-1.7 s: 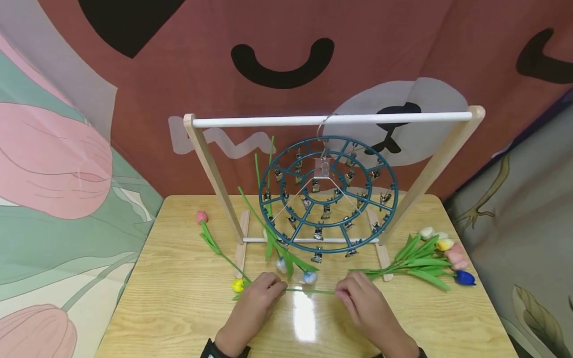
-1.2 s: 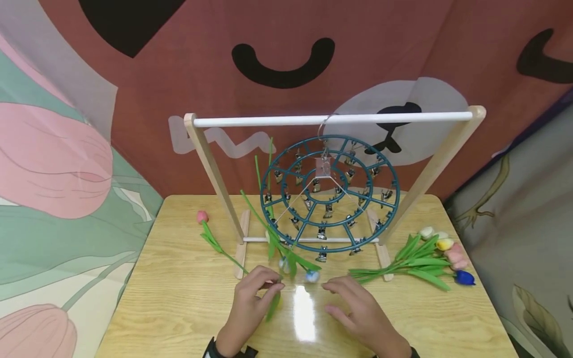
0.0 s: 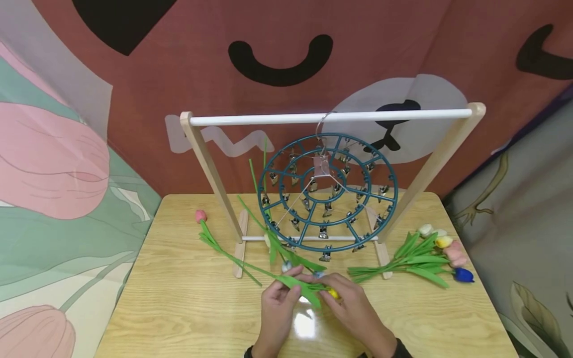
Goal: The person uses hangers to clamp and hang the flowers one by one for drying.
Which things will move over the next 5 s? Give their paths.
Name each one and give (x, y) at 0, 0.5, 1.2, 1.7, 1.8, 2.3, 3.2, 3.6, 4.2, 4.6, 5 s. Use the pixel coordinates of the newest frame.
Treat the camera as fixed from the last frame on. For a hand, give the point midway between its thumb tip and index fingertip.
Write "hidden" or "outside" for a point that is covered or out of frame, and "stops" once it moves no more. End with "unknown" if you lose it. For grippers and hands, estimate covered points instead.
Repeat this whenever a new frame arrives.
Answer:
yellow tulip: (286, 281) (286, 272) (288, 260) (289, 260) (289, 260) (294, 262) (295, 265) (293, 264) (285, 260) (283, 257) (290, 256)
left hand: (303, 277) (306, 279) (316, 271) (318, 271) (318, 271) (318, 272) (316, 273) (315, 270) (307, 263) (303, 259) (285, 265)
right hand: (319, 288) (332, 254) (325, 254) (321, 258) (320, 259) (318, 260) (317, 259) (317, 262) (355, 273) (375, 268) (389, 267)

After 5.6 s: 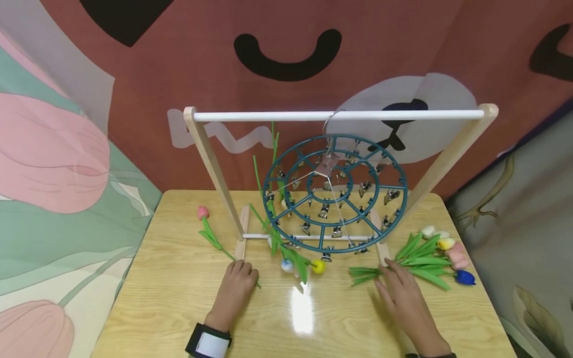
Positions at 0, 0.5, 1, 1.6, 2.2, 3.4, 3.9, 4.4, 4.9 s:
pink tulip: (221, 249) (235, 262) (257, 290) (299, 291) (306, 283) (308, 274) (314, 267) (317, 261) (315, 260)
left hand: (253, 280) (276, 283) (300, 282) (289, 267) (272, 255) (321, 277) (327, 274) stops
right hand: (382, 277) (355, 292) (326, 305) (302, 305) (328, 308) (372, 247) (359, 249) (350, 257) (334, 258)

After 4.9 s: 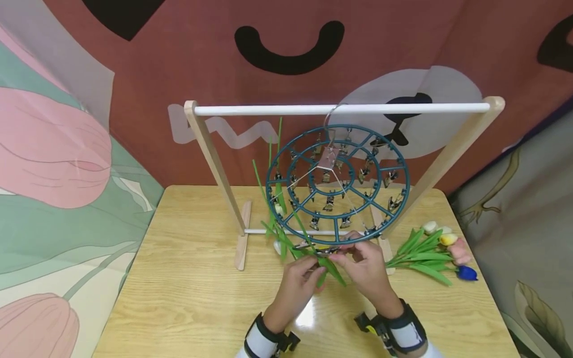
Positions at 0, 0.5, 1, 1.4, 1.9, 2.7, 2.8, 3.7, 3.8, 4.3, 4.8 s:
pink tulip: (316, 256) (314, 255) (300, 252) (292, 249) (282, 245) (273, 236) (273, 236) (291, 240) stops
white tulip: (399, 255) (399, 255) (399, 255) (399, 255) (399, 255) (398, 254) (398, 254) (378, 260) (371, 262) (344, 273) (323, 270)
left hand: (330, 268) (328, 266) (316, 263) (305, 262) (290, 255) (276, 244) (276, 243) (288, 260) (298, 268) (317, 271) (292, 259)
right hand: (335, 254) (332, 254) (338, 262) (361, 269) (387, 267) (390, 264) (390, 264) (369, 263) (364, 267) (335, 276) (346, 280)

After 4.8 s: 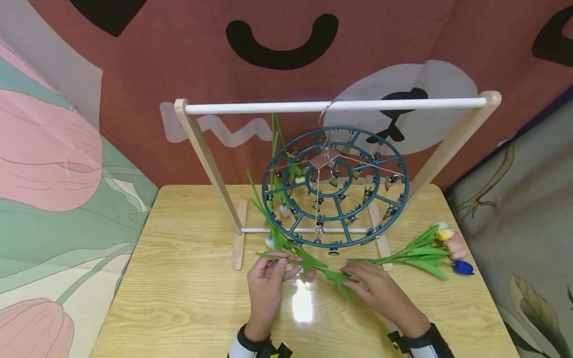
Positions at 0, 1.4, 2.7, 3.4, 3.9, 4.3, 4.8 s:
white tulip: (321, 270) (299, 264) (306, 272) (313, 263) (313, 258) (314, 259) (307, 257)
left hand: (289, 258) (313, 267) (318, 279) (325, 268) (324, 263) (325, 264) (320, 265)
right hand: (343, 278) (381, 236) (362, 228) (351, 250) (341, 251) (332, 252) (327, 252)

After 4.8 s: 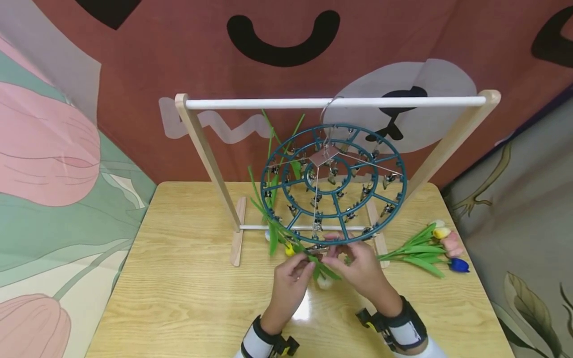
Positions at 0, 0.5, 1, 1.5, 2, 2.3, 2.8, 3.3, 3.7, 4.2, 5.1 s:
white tulip: (306, 255) (285, 247) (272, 242) (264, 237) (260, 232) (262, 230) (268, 225) stops
pale yellow tulip: (403, 250) (403, 250) (403, 250) (403, 250) (403, 250) (403, 250) (401, 250) (398, 250) (364, 258) (339, 265) (313, 260)
left hand: (318, 262) (299, 255) (282, 246) (273, 238) (270, 233) (270, 231) (267, 249) (312, 268) (318, 262) (311, 263) (296, 259)
right hand: (326, 250) (351, 263) (360, 262) (385, 258) (400, 256) (399, 253) (397, 251) (392, 247) (362, 258) (336, 266) (344, 273)

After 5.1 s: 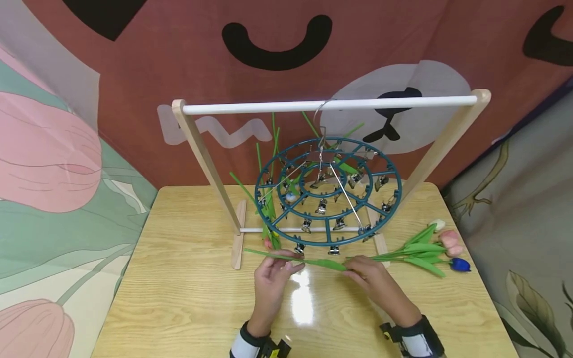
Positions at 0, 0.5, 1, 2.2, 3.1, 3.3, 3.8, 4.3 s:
pale yellow tulip: (311, 261) (297, 258) (285, 253) (285, 248) (288, 248) (287, 247) (280, 244) (274, 239)
left hand: (295, 261) (317, 264) (302, 259) (293, 252) (302, 254) (301, 254) (291, 253) (285, 250)
right hand: (344, 274) (329, 278) (316, 258) (298, 246) (300, 244) (298, 244) (317, 264) (375, 260)

